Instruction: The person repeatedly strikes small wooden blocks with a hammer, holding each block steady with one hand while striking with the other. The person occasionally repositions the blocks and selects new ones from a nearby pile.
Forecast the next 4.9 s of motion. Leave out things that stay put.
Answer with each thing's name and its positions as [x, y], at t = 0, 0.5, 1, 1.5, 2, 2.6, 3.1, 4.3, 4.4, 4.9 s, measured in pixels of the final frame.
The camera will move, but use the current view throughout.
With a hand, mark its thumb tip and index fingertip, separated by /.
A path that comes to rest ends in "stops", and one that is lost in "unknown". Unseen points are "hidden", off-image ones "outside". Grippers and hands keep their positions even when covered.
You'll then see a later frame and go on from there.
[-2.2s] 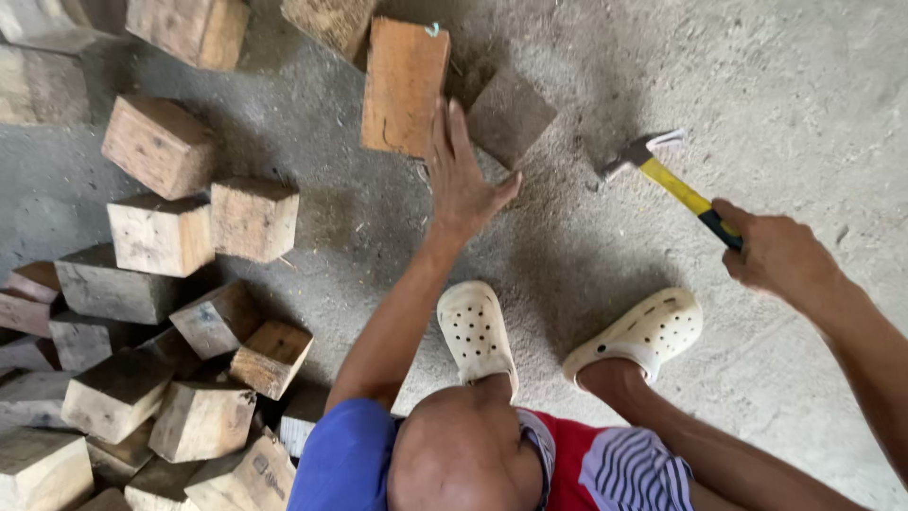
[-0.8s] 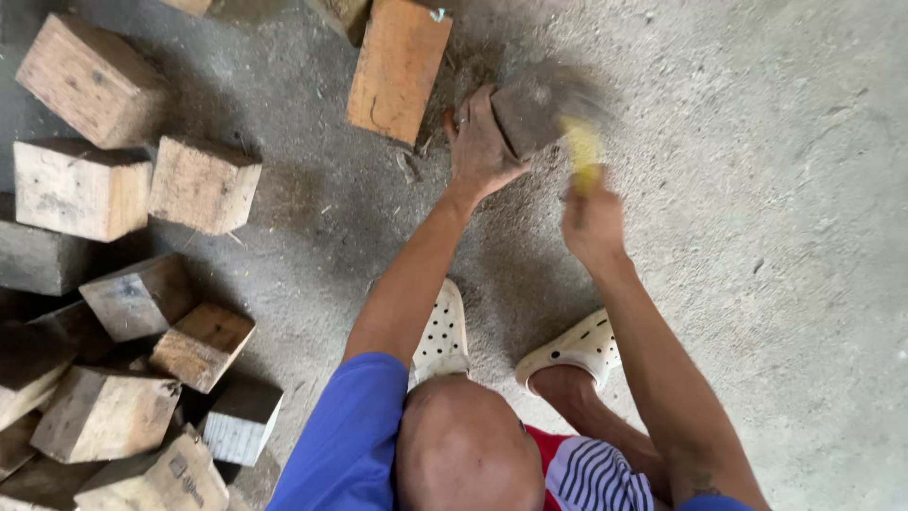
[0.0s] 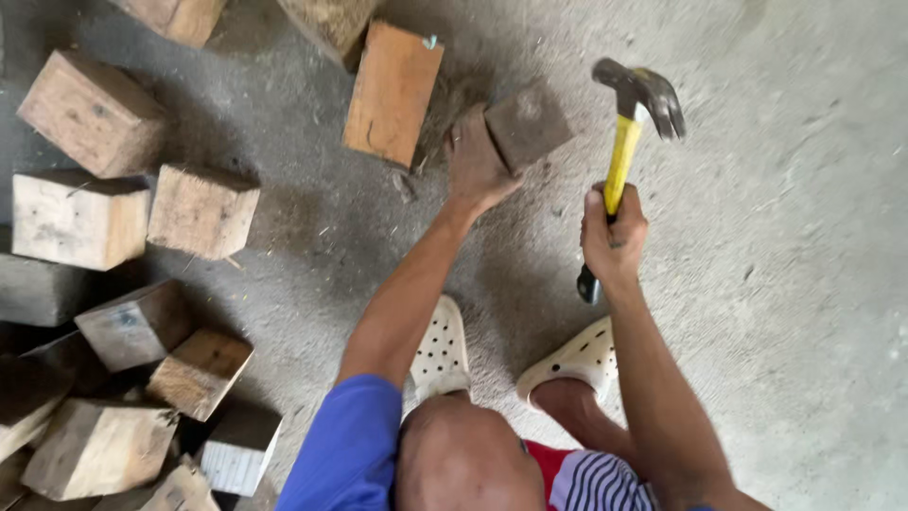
yellow-handled claw hammer: [620, 163] [608, 223] [633, 201] [571, 174] [635, 181] [628, 154] [656, 142] [573, 197] [586, 189] [618, 183]
dark brown wooden block: [526, 125] [517, 143] [508, 99] [511, 87] [510, 127] [511, 131] [517, 132] [517, 122] [518, 122] [525, 130]
left hand: [528, 172]/[486, 99] [537, 182]/[536, 91] [512, 150]/[479, 70] [519, 132]/[474, 62] [516, 173]/[473, 96] [511, 177]/[477, 106] [520, 177]/[483, 109] [524, 174]/[484, 102] [526, 171]/[485, 100] [528, 171]/[490, 106]
right hand: [592, 191]/[594, 195] [583, 235]/[588, 238] [623, 218]/[607, 217] [567, 203]/[565, 201] [628, 207]/[607, 203] [614, 186]/[600, 192] [618, 176]/[609, 183] [570, 216]/[571, 225] [584, 216]/[581, 233] [606, 204]/[596, 219]

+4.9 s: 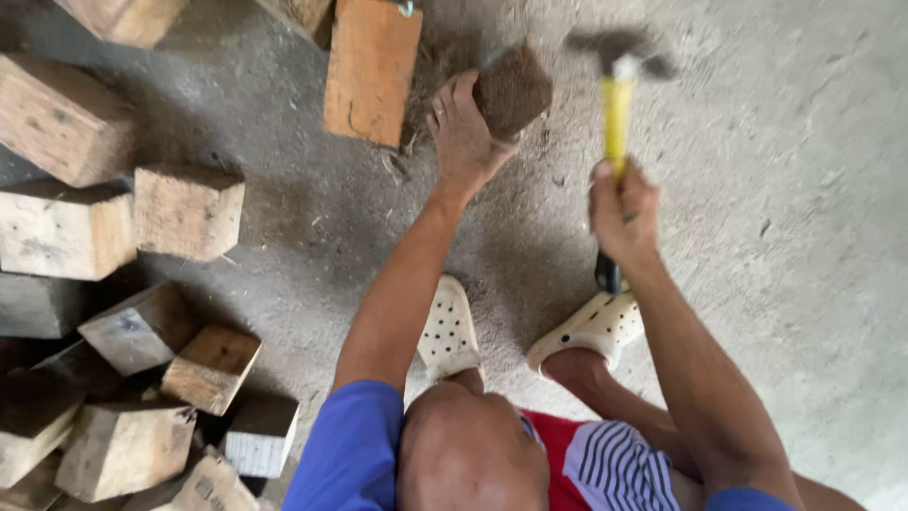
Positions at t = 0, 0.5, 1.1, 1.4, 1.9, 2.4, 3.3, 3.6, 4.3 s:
yellow-handled claw hammer: [616, 139] [629, 142] [662, 167] [649, 131] [641, 133] [579, 131] [558, 133] [619, 114] [585, 111]
dark brown wooden block: [512, 89] [517, 82] [523, 76] [526, 77] [522, 76] [522, 79] [527, 72] [524, 79] [519, 85]
left hand: [521, 134]/[472, 68] [529, 127]/[475, 65] [537, 129]/[480, 64] [536, 134]/[482, 65] [533, 132]/[478, 65] [538, 128]/[482, 61] [541, 129]/[477, 61] [537, 133]/[475, 65] [534, 135]/[471, 71]
right hand: [604, 164]/[594, 181] [602, 174]/[595, 188] [613, 182]/[593, 188] [637, 166]/[603, 182] [605, 165]/[581, 173] [583, 147]/[574, 152] [568, 152]/[567, 180] [598, 150]/[579, 164] [591, 152]/[575, 181]

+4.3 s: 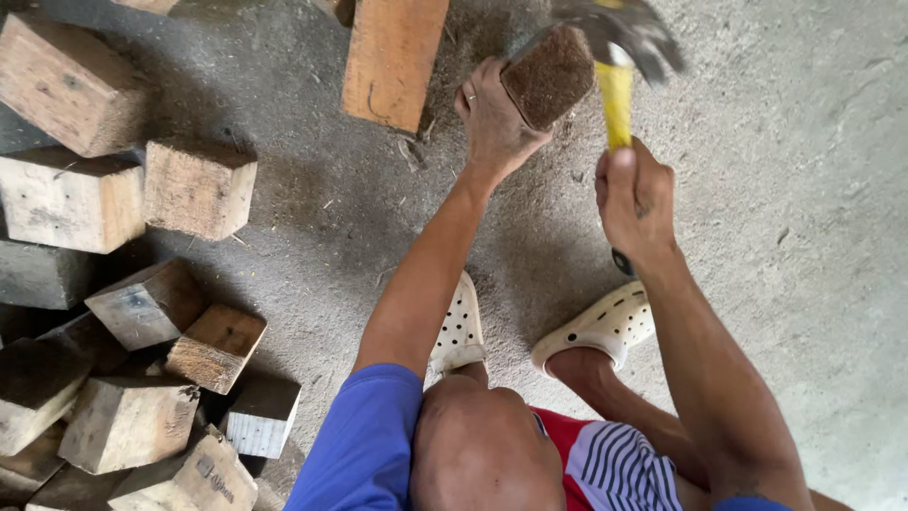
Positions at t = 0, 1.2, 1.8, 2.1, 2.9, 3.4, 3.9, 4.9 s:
yellow-handled claw hammer: [617, 111] [603, 162] [608, 133] [625, 158] [613, 170] [605, 127] [594, 169] [612, 206]
right hand: [619, 153]/[597, 180] [598, 174]/[589, 189] [610, 168]/[598, 188] [617, 187]/[607, 213] [611, 175]/[598, 193] [607, 162]/[602, 186] [599, 183]/[589, 201] [607, 205]/[589, 217]

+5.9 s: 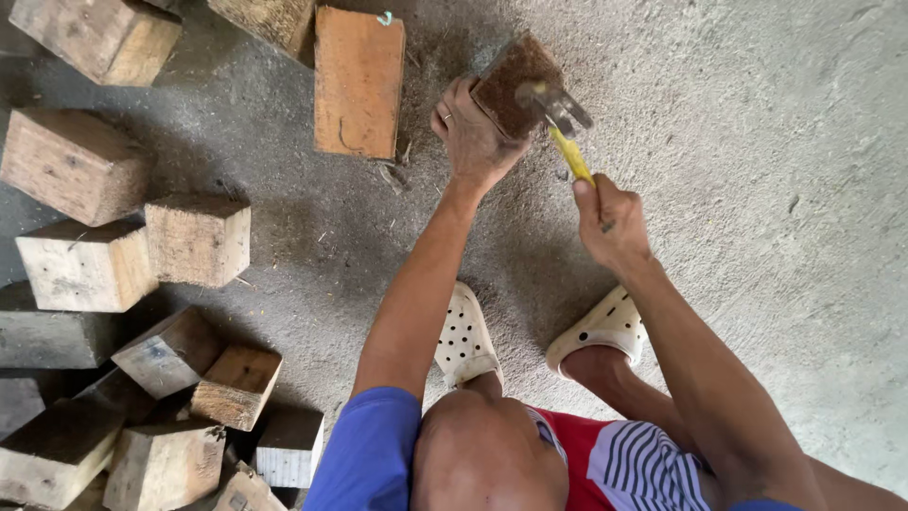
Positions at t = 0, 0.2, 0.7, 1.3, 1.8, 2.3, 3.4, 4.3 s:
yellow-handled claw hammer: [575, 159] [583, 163] [616, 165] [586, 137] [639, 142] [604, 107] [610, 146] [644, 149]
dark brown wooden block: [516, 87] [517, 86] [517, 88] [517, 89] [514, 93] [515, 87] [398, 259] outside
left hand: [531, 138]/[471, 75] [530, 142]/[468, 79] [527, 143]/[468, 77] [529, 145]/[471, 79] [527, 141]/[469, 80] [530, 141]/[470, 73] [434, 288]/[352, 249] outside
right hand: [585, 185]/[583, 204] [590, 181]/[592, 204] [599, 176]/[591, 198] [586, 153]/[582, 172] [618, 156]/[601, 180] [604, 140]/[597, 170] [583, 182]/[588, 164] [661, 184]/[647, 167]

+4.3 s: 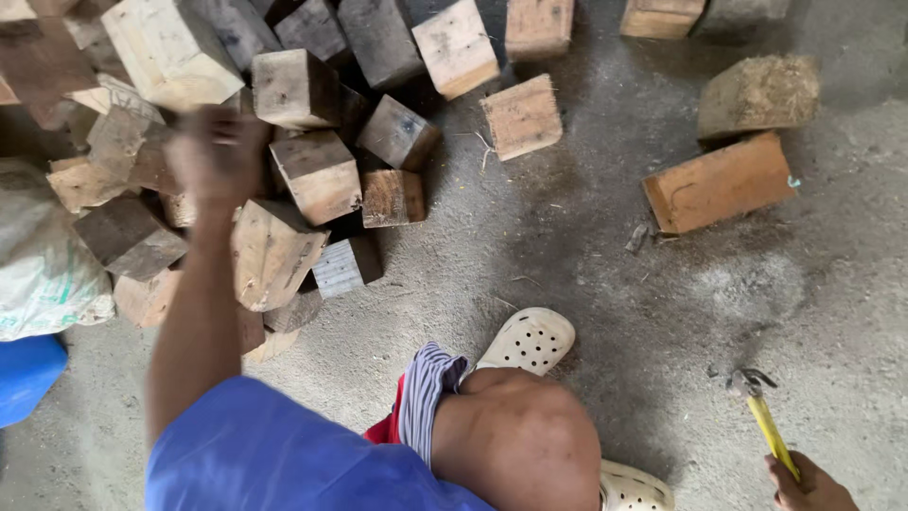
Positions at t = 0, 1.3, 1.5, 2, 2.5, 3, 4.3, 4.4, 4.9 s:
yellow-handled claw hammer: [770, 433] [763, 416] [759, 417] [759, 422] [742, 427] [742, 440] [887, 411] [861, 382] outside
dark brown wooden block: [227, 139] [149, 154] [149, 154] [149, 154] [149, 154] [149, 154] hidden hidden hidden
pinkish-tan wooden block with rough brown end: [539, 26] outside [586, 5] [603, 41] [750, 181] [799, 316] stops
left hand: [241, 120]/[240, 114] [548, 15]/outside [539, 49]/outside [578, 87]/outside [709, 232]/[774, 142] [765, 347]/[823, 263] [758, 346]/[810, 273] [760, 344]/[810, 268] [761, 345]/[804, 268]
right hand: [752, 464]/[752, 444] [754, 443]/[758, 459] [748, 448]/[752, 462] [750, 450]/[756, 461] [734, 458]/[738, 471] [732, 470]/[737, 481] [855, 430]/[845, 425] [830, 406]/[817, 409] outside/[885, 427]

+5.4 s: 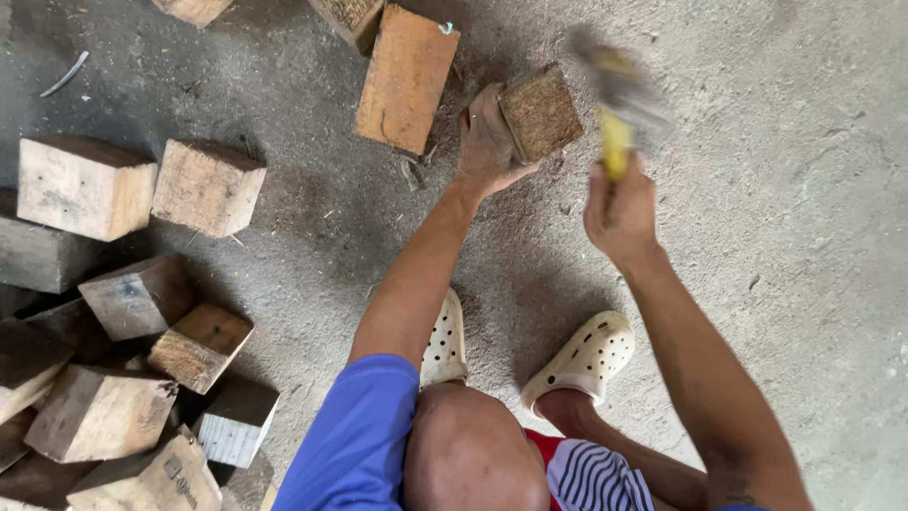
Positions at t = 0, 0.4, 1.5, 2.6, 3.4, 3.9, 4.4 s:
yellow-handled claw hammer: [616, 145] [631, 145] [582, 146] [582, 147] [580, 164] [620, 150] [584, 143]
right hand: [594, 171]/[600, 171] [606, 161]/[604, 169] [586, 168]/[594, 178] [579, 183]/[591, 193] [579, 183]/[590, 188] [604, 172]/[604, 184] [580, 176]/[589, 190]

